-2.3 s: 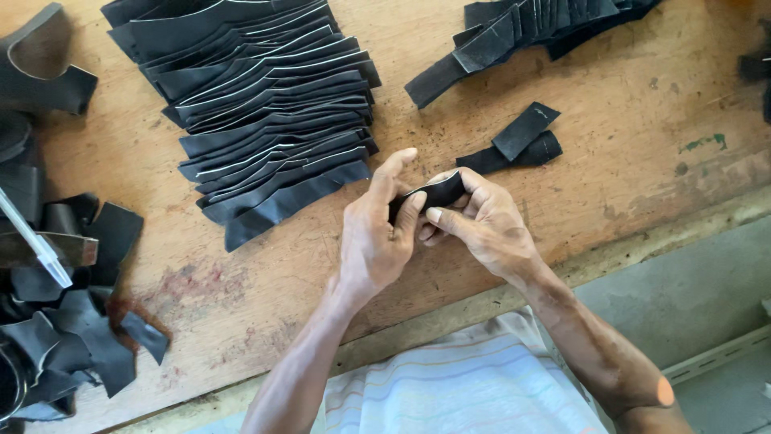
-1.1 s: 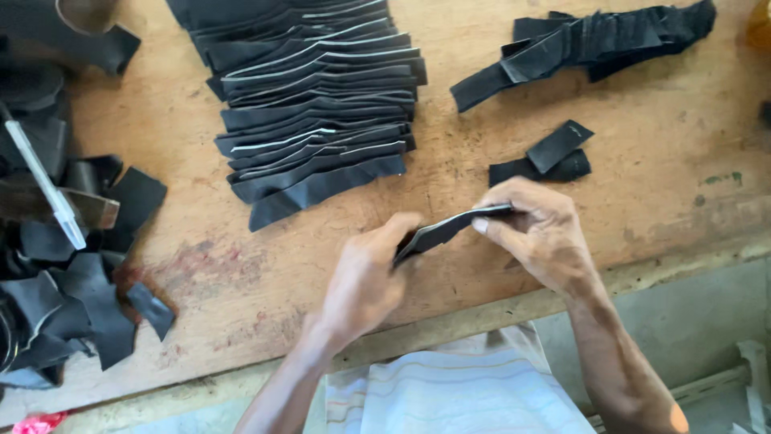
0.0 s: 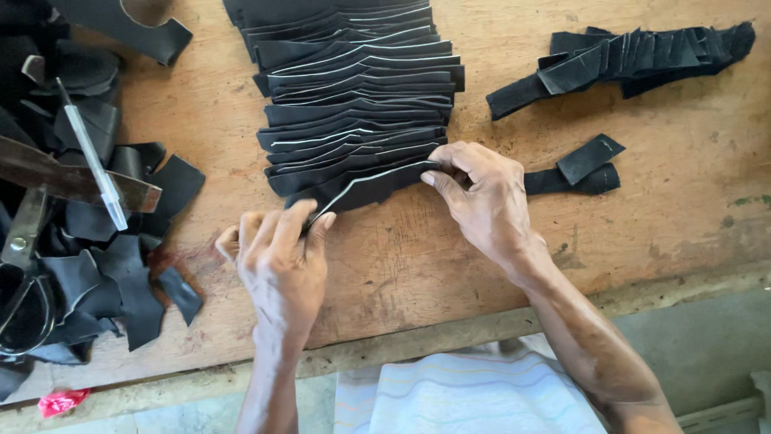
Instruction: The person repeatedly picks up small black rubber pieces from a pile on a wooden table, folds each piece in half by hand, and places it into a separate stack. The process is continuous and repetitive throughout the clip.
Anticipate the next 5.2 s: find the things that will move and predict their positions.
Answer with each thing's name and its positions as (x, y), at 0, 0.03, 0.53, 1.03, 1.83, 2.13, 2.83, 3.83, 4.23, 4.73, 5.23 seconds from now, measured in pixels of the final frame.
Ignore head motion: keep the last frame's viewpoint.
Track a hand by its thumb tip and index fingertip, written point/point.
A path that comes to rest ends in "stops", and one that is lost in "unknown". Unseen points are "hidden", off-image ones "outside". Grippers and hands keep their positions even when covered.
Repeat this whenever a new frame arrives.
long black rubber strip with white edge: (367, 188) (367, 190) (365, 174) (380, 181) stops
longer black rubber piece: (557, 181) (557, 181) (557, 181) (557, 181) (557, 181) (537, 195) (489, 230) (490, 240) (475, 250) stops
short black rubber piece: (589, 159) (589, 159) (589, 159) (589, 159) (589, 159) (609, 156) (560, 225) (571, 216) (555, 212) (554, 203) (550, 202)
left hand: (335, 216)/(313, 202) (334, 218)/(314, 209) (323, 207)/(303, 173) (406, 224)/(414, 201) (622, 241)/(658, 206) (658, 201)/(685, 173) (545, 221)/(546, 203) (544, 242)/(545, 224) (544, 227)/(549, 216) (548, 225)/(557, 215) (544, 223)/(550, 215)
right hand: (424, 175)/(432, 159) (424, 174)/(433, 159) (424, 179)/(443, 164) (451, 189)/(467, 171) (716, 215)/(743, 189) (727, 215)/(751, 190) (623, 225)/(616, 191) (589, 225)/(613, 184) (584, 220)/(597, 183) (581, 211)/(589, 176) (574, 212)/(586, 177)

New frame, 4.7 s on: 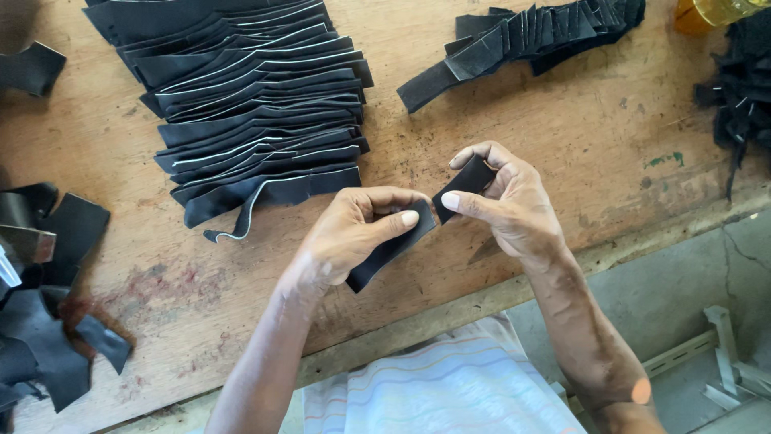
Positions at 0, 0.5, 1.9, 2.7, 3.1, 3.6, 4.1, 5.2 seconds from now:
longer black rubber piece: (389, 248) (390, 249) (398, 252) (397, 256) (397, 257) (399, 259) (403, 255) (412, 236)
short black rubber piece: (465, 187) (461, 186) (467, 187) (462, 192) (461, 191) (463, 189) (458, 172) (477, 232)
left hand: (419, 217)/(431, 205) (418, 215)/(428, 206) (422, 214)/(432, 203) (430, 222)/(437, 211) (426, 214)/(433, 206) (429, 213)/(438, 204) (429, 204)/(437, 192) (449, 233)/(438, 201)
right hand: (450, 198)/(456, 163) (445, 200)/(454, 164) (444, 200)/(454, 163) (451, 204)/(453, 167) (447, 202)/(452, 165) (447, 201)/(452, 167) (446, 195)/(456, 153) (468, 232)/(467, 219)

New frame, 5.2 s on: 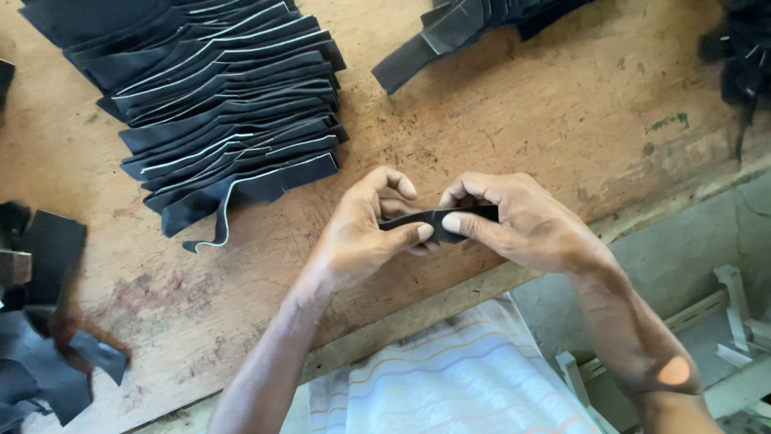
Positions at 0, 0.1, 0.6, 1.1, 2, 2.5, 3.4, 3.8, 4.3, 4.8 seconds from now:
longer black rubber piece: (406, 222) (401, 219) (395, 202) (399, 211) (401, 208) (403, 211) (415, 229) (477, 209) (450, 244) (431, 245)
short black rubber piece: (467, 217) (466, 216) (456, 200) (459, 209) (463, 200) (462, 203) (457, 218) (410, 152) (407, 161) (414, 163)
left hand: (426, 227)/(413, 193) (423, 222)/(410, 187) (419, 197)/(386, 176) (421, 197)/(384, 200) (419, 209)/(408, 175) (426, 216)/(420, 188) (428, 209)/(437, 206) (413, 187)/(405, 150) (425, 187)/(419, 160) (423, 191)/(408, 138)
right hand: (447, 224)/(445, 210) (447, 228)/(445, 214) (445, 194)/(437, 193) (449, 186)/(436, 190) (453, 212)/(449, 205) (450, 215)/(447, 210) (447, 207)/(444, 212) (466, 188)/(456, 185) (443, 215)/(435, 209) (440, 195)/(437, 193)

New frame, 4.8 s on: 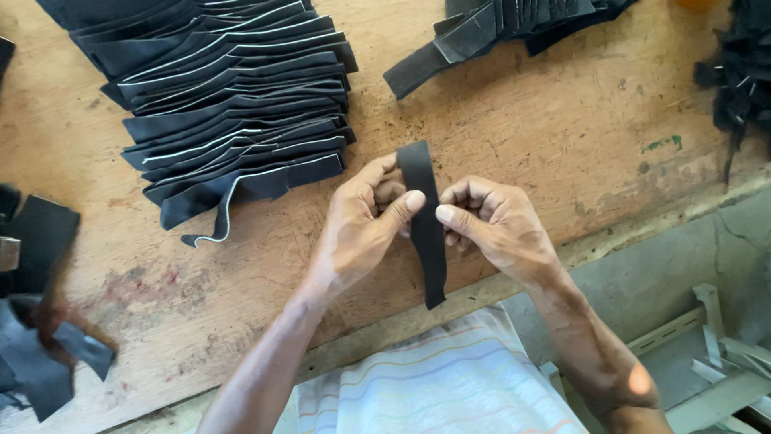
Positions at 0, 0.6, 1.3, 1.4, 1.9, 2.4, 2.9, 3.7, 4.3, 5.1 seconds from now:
longer black rubber piece: (431, 259) (397, 263) (338, 239) (336, 242) (322, 242) (369, 245) (363, 240) (369, 244) (375, 242) (211, 227)
short black rubber piece: (418, 177) (440, 178) (417, 208) (416, 209) (402, 214) (430, 227) (425, 224) (440, 224) (438, 224) (274, 195)
left hand: (426, 206)/(413, 152) (427, 215)/(419, 180) (287, 263)/(295, 235) (287, 266)/(293, 237) (293, 277)/(262, 243) (379, 264)/(366, 256) (381, 245)/(377, 243) (342, 214)/(363, 195) (371, 251)/(367, 206) (180, 221)/(162, 195)
right hand: (442, 210)/(439, 207) (435, 211)/(434, 192) (419, 202)/(416, 193) (416, 200)/(411, 194) (401, 228)/(396, 204) (404, 259)/(394, 238) (396, 245)/(395, 235) (444, 262)/(427, 205) (434, 274)/(415, 210) (250, 204)/(238, 195)

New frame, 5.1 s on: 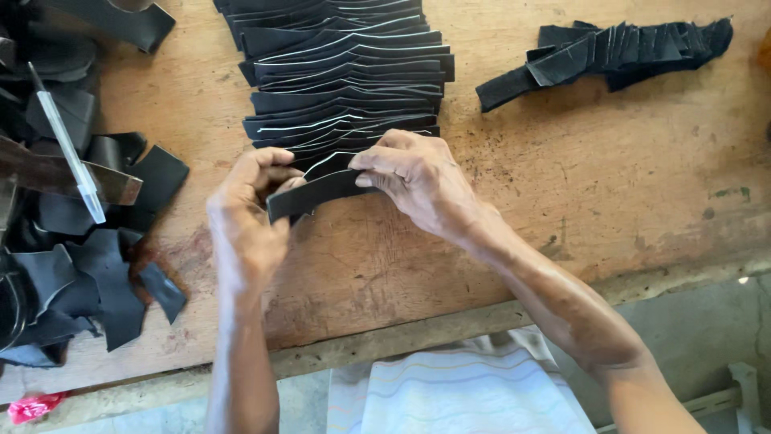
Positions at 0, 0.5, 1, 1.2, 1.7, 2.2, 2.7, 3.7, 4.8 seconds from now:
longer black rubber piece: (301, 199) (301, 194) (339, 170) (340, 170) (326, 169) (355, 177) stops
short black rubber piece: (352, 183) (346, 173) (394, 161) (398, 160) (401, 157) (413, 157) (438, 153) stops
bunch of small black rubber pieces: (612, 53) (612, 53) (612, 53) (612, 53) (612, 53) (612, 53) (612, 53) (640, 105) (678, 102)
tapered black rubber piece: (505, 89) (505, 89) (505, 89) (505, 89) (505, 89) (505, 89) (505, 89) (548, 133) (514, 159)
left hand: (301, 179)/(294, 153) (269, 180)/(286, 158) (320, 180)/(316, 159) (322, 180)/(321, 158) (306, 182)/(292, 158) (345, 190)/(363, 156) (482, 159)/(474, 105) (674, 115)/(683, 65) (628, 103)/(634, 92)
right hand: (360, 176)/(352, 166) (341, 165)/(344, 138) (395, 175)/(403, 139) (403, 173)/(407, 136) (406, 171)/(413, 133) (417, 169)/(441, 123) (551, 133)/(571, 86) outside (693, 118)/(726, 78)

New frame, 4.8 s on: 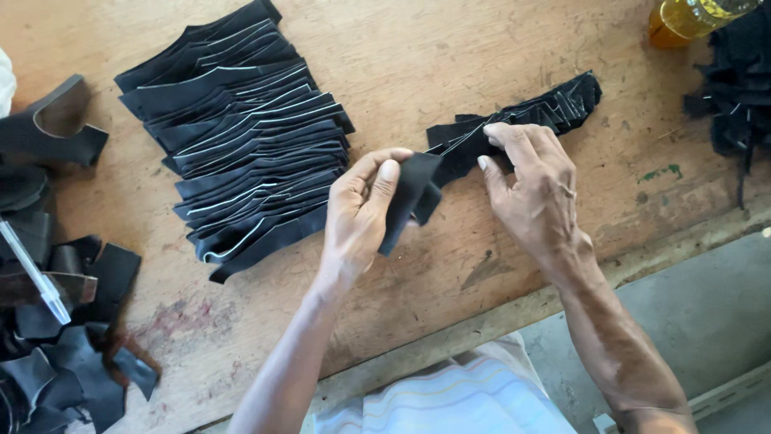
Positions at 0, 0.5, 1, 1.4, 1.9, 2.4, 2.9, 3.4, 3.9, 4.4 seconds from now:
bunch of small black rubber pieces: (520, 124) (503, 132) (491, 135) stops
tapered black rubber piece: (407, 197) (395, 222) (399, 248) (410, 241) (395, 237) (396, 243) (408, 262) stops
small black rubber piece: (428, 204) (403, 222) (377, 243) (375, 250) (374, 245) (418, 212) (425, 240) (423, 248) stops
left hand: (401, 167)/(413, 154) (372, 239)/(372, 201) (367, 256)/(365, 207) (349, 263)/(351, 224) (338, 254)/(340, 241) (354, 247)/(361, 232) (383, 266)/(397, 254) (385, 269)/(399, 260) (383, 267)/(397, 255) (386, 267)/(400, 253)
right hand: (480, 159)/(488, 125) (456, 164)/(474, 135) (385, 249)/(374, 228) (374, 250)/(369, 228) (380, 228)/(383, 226) (432, 208)/(419, 200) (418, 244)/(412, 220) (413, 248)/(407, 226) stops

